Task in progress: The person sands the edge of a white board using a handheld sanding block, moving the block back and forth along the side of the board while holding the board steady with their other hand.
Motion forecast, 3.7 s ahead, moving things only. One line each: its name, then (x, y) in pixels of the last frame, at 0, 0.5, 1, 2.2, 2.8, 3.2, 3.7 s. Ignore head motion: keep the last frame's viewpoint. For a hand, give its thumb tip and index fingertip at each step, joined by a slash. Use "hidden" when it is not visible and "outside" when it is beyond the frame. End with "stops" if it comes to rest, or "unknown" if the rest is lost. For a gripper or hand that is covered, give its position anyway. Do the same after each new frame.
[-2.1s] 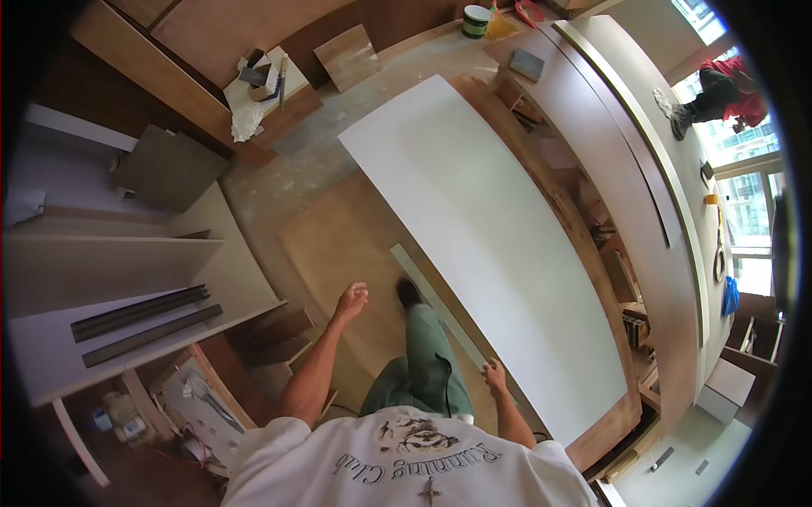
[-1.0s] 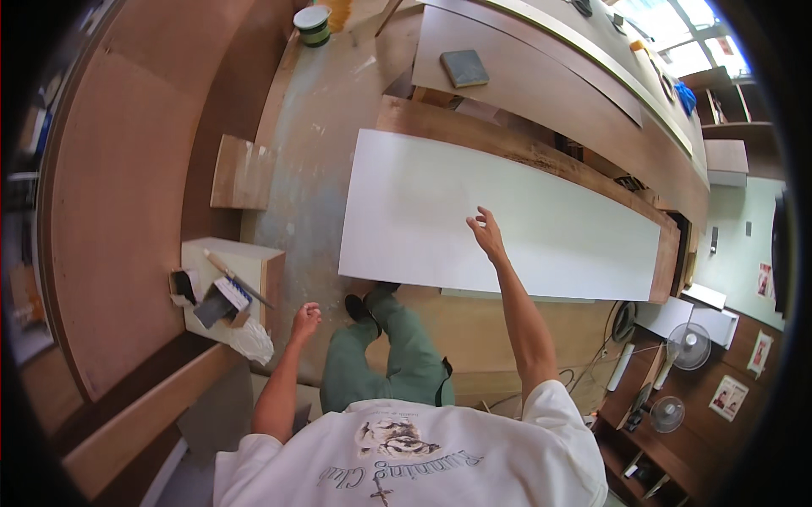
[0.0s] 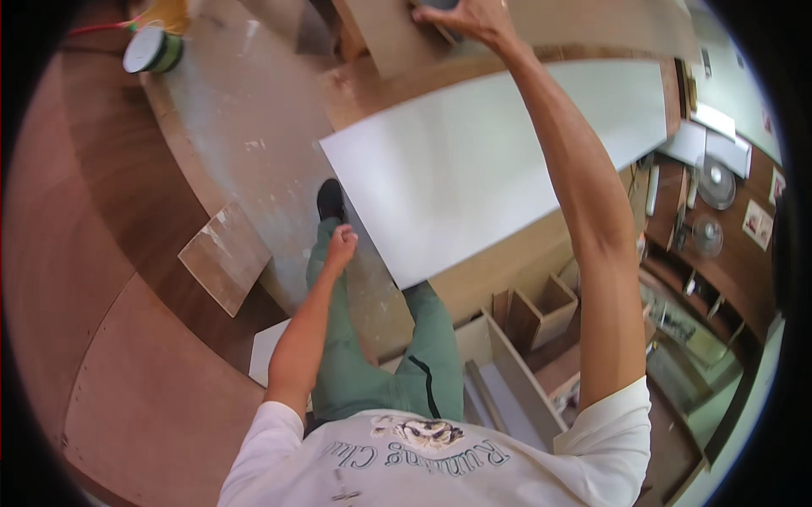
wooden sanding block with dark sandpaper: (439, 15) (536, 256) (449, 283) (400, 275) (410, 273) (408, 273) (427, 257)
left hand: (355, 235)/(348, 227) (356, 221)/(350, 221) (347, 188)/(339, 185) (455, 209)/(469, 202) stops
right hand: (420, 12)/outside (545, 252)/(543, 240) (466, 285)/(452, 271) (406, 276)/(410, 266) (418, 265)/(430, 258) (417, 265)/(427, 258) (422, 258)/(438, 254)

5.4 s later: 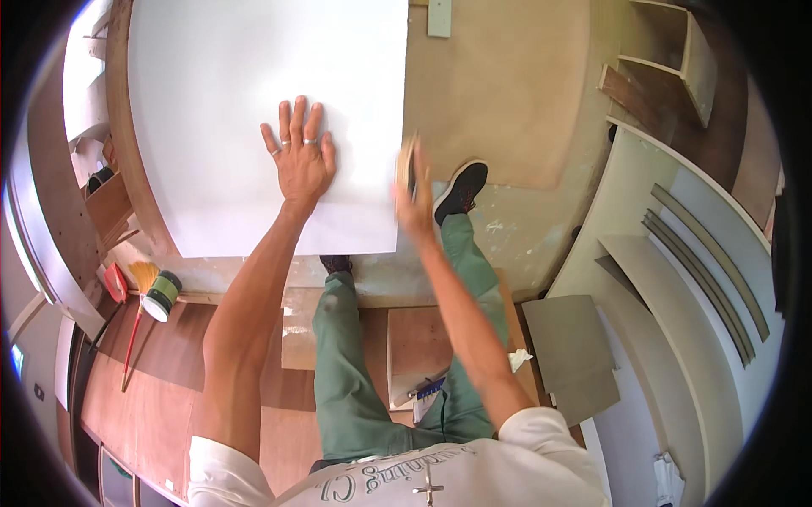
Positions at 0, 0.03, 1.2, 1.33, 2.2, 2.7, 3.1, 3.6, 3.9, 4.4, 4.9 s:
wooden sanding block with dark sandpaper: (406, 170) (404, 199) (410, 135) (404, 228) (406, 29) (412, 64) (413, 61) (410, 129) (410, 117) (411, 90) (411, 72)
left hand: (325, 137)/(320, 104) (325, 136)/(319, 103) (325, 136)/(319, 103) (324, 135)/(318, 102) (299, 49)/(289, 18) unknown
right hand: (387, 212)/(413, 172) (388, 214)/(413, 174) (392, 182)/(415, 142) (392, 217)/(414, 180) (390, 71)/(421, 35) (399, 79)/(421, 45) (400, 66)/(423, 38) (394, 103)/(421, 73) (394, 104)/(421, 72) (393, 107)/(420, 72) (393, 95)/(422, 55)

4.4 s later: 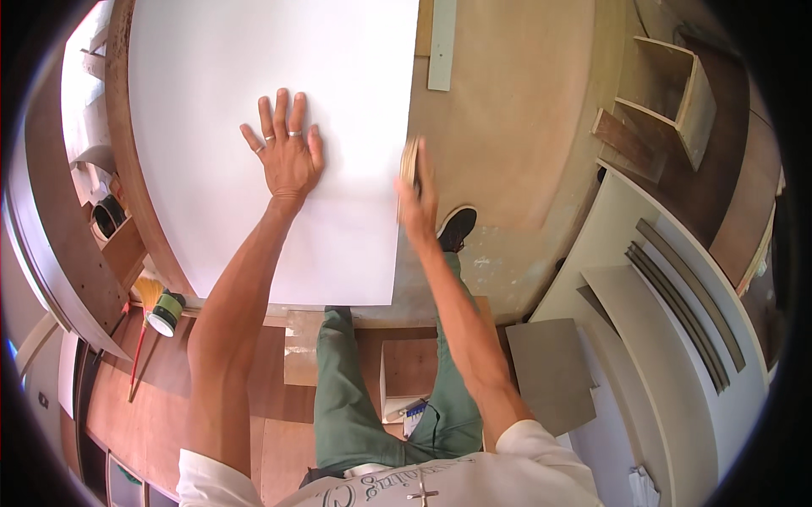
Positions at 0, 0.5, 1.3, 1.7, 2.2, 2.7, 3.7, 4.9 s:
wooden sanding block with dark sandpaper: (410, 170) (411, 156) (413, 149) (413, 164) (415, 154) (421, 81) (409, 199) (400, 254)
right hand: (393, 189)/(419, 149) (393, 180)/(422, 136) (399, 143)/(426, 103) (402, 142)/(426, 110) (408, 130)/(432, 106) (406, 118)/(426, 90) (394, 175)/(422, 140) (390, 232)/(415, 196)

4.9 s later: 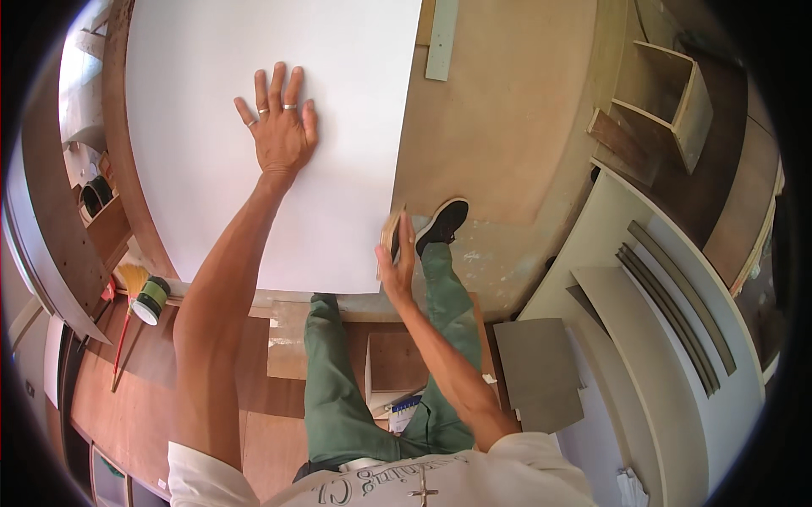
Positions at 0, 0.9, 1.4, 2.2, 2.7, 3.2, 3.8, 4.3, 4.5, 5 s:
wooden sanding block with dark sandpaper: (391, 240) (435, 234) (417, 217) (401, 106) (417, 57) outside (420, 16) (406, 126) (412, 67) (408, 85)
left hand: (308, 101)/(299, 67) (305, 99)/(295, 70) (423, 221)/(401, 193) (337, 19)/outside (342, 28)/outside (343, 27)/outside unknown
right hand: (381, 216)/(409, 180) (477, 234)/(446, 219) (417, 244)/(447, 193) (388, 91)/(418, 60) (405, 58)/(430, 31) (410, 15)/outside (408, 27)/(431, 8) (394, 110)/(422, 77) (397, 100)/(424, 69) (389, 118)/(419, 82)

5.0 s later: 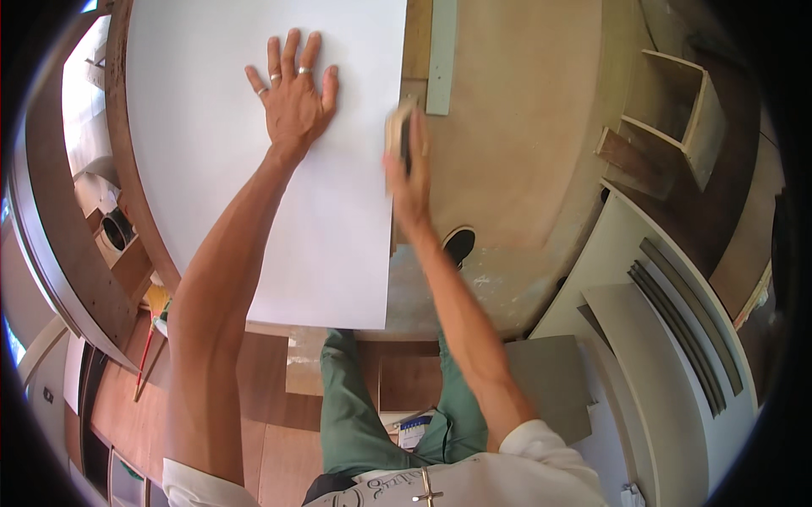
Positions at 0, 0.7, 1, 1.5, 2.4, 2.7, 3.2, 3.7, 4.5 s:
wooden sanding block with dark sandpaper: (400, 139) (402, 113) (395, 222) (396, 184) (450, 103) (433, 63) (405, 101) (406, 80) (421, 26)
right hand: (383, 176)/(412, 134) (387, 156)/(415, 117) (380, 211)/(408, 169) (379, 182)/(410, 144) (454, 83)/(469, 65) (426, 55)/(448, 35) (390, 98)/(421, 62) (393, 58)/(427, 25) (406, 17)/outside

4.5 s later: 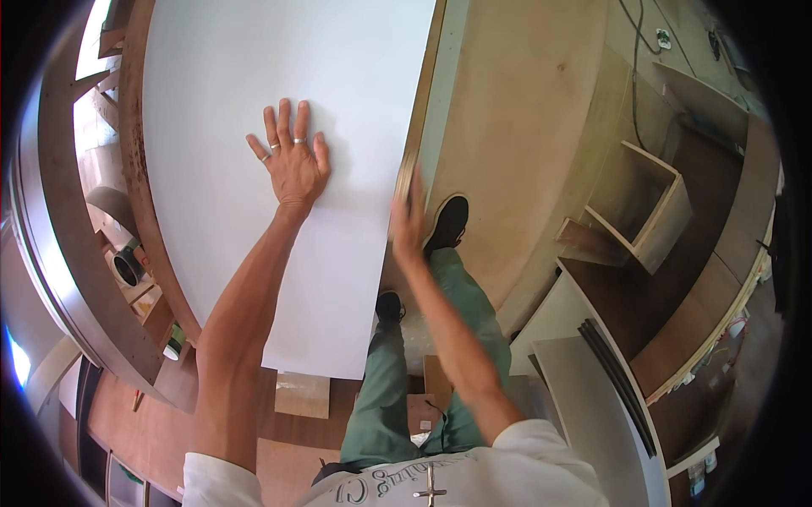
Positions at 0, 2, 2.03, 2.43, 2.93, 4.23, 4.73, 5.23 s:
wooden sanding block with dark sandpaper: (406, 190) (415, 121) (418, 114) (414, 145) (412, 140) outside outside (441, 11)
right hand: (395, 184)/(417, 152) (385, 192)/(417, 161) (385, 184)/(419, 153) (392, 166)/(428, 131) (390, 173)/(424, 139) outside (422, 15)/outside (424, 25)/(454, 10)

